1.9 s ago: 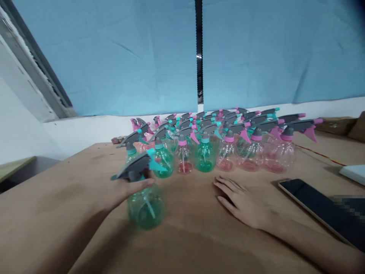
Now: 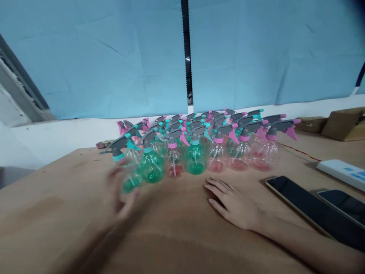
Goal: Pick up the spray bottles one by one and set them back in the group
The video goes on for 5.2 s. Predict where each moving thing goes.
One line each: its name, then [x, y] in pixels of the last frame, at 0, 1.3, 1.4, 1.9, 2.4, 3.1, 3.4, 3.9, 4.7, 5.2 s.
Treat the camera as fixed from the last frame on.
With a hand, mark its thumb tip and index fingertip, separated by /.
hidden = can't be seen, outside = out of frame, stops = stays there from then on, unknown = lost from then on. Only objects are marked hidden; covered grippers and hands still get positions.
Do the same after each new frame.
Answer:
green spray bottle: hidden hidden hidden hidden hidden [152, 83] [193, 154] [197, 174] [199, 180] [196, 182]
left hand: [138, 187]/[136, 167] [200, 206]/[202, 185] [200, 207]/[202, 186] [164, 115]/[172, 113] [164, 125]/[166, 123] [140, 43]/[143, 49] [185, 110]/[186, 110] [199, 148]/[195, 136] [213, 171]/[206, 169] [207, 167]/[211, 160]

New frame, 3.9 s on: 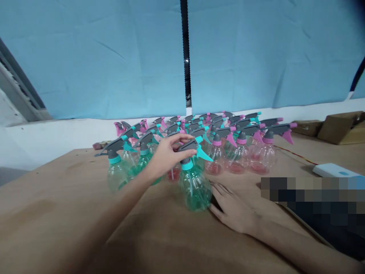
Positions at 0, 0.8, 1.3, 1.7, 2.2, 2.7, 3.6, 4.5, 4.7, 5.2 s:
green spray bottle: [194, 178] [196, 184] [192, 187] [192, 183] [193, 184] [193, 184] [194, 184] [194, 186] [188, 187] [149, 184]
left hand: [196, 151]/[192, 140] [210, 175]/[203, 173] [203, 171]/[208, 164] [194, 161]/[204, 150] [195, 163]/[203, 155] [195, 163]/[205, 152] [196, 162]/[204, 148] [197, 164]/[207, 151] [195, 168]/[203, 153] [157, 183]/[152, 167]

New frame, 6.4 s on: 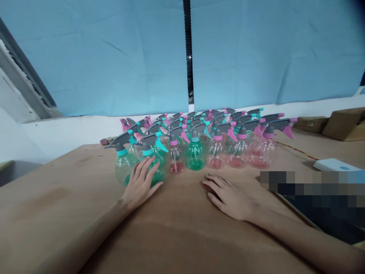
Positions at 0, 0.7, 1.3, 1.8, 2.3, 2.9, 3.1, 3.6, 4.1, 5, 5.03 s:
green spray bottle: [152, 161] [152, 153] [154, 151] stops
left hand: [160, 180]/[161, 164] [162, 170]/[160, 156] [176, 181]/[180, 174] [196, 196]/[199, 179] stops

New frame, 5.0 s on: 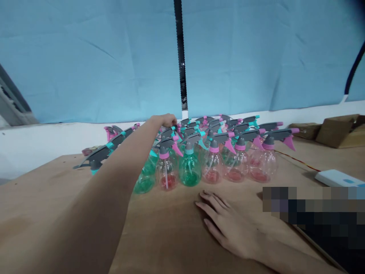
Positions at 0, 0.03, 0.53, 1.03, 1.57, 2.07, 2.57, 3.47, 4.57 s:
pink spray bottle: [174, 126] [174, 126] [168, 110] [181, 154] [188, 199] [189, 199] [188, 200] stops
left hand: [170, 127]/[177, 128] [170, 127]/[177, 128] [164, 99]/[162, 94] [165, 119]/[168, 113] [194, 171]/[193, 166] [203, 182]/[196, 173] unknown
right hand: [207, 221]/[196, 205] [207, 221]/[196, 205] [207, 221]/[196, 205] [208, 219]/[201, 197] [208, 219]/[200, 198] [209, 220]/[199, 204] stops

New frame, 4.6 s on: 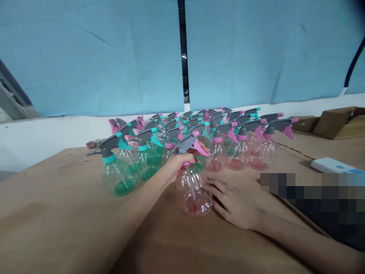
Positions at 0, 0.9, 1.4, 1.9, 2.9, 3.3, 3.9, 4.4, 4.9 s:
pink spray bottle: [193, 180] [193, 180] [194, 181] [185, 177] [171, 170] [170, 162] [169, 157] [168, 154] [168, 154]
left hand: [197, 161]/[206, 149] [196, 160]/[205, 147] [197, 163]/[203, 159] unknown
right hand: [213, 201]/[202, 190] [213, 201]/[201, 189] [213, 201]/[202, 189] [212, 201]/[203, 189] [184, 190]/[174, 171] [182, 185]/[172, 166] [183, 188]/[173, 166] [195, 200]/[186, 187] [206, 206]/[195, 192]

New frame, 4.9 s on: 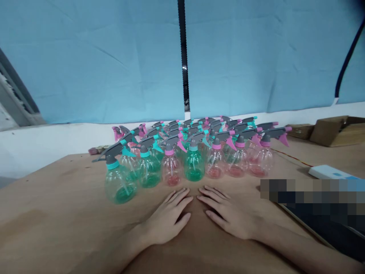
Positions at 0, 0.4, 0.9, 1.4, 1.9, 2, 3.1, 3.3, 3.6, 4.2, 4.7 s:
green spray bottle: hidden hidden hidden [193, 128] [204, 134] [199, 169] [199, 182] [196, 184] [200, 184] stops
left hand: [190, 215]/[196, 200] [190, 215]/[194, 200] [188, 215]/[194, 200] [187, 216]/[194, 201] [187, 214]/[192, 199] [184, 210]/[190, 194] [209, 175]/[212, 155] [208, 171]/[213, 161] [201, 165]/[213, 157] [202, 166]/[215, 159] [199, 166]/[210, 161]
right hand: [208, 213]/[197, 198] [210, 212]/[199, 202] [195, 119]/[193, 115] [192, 114]/[193, 113] [236, 82]/[227, 83] [224, 130]/[218, 130] [215, 197]/[207, 186] [215, 204]/[205, 189] [216, 209]/[206, 189] [216, 210]/[203, 191] [216, 211]/[203, 191]

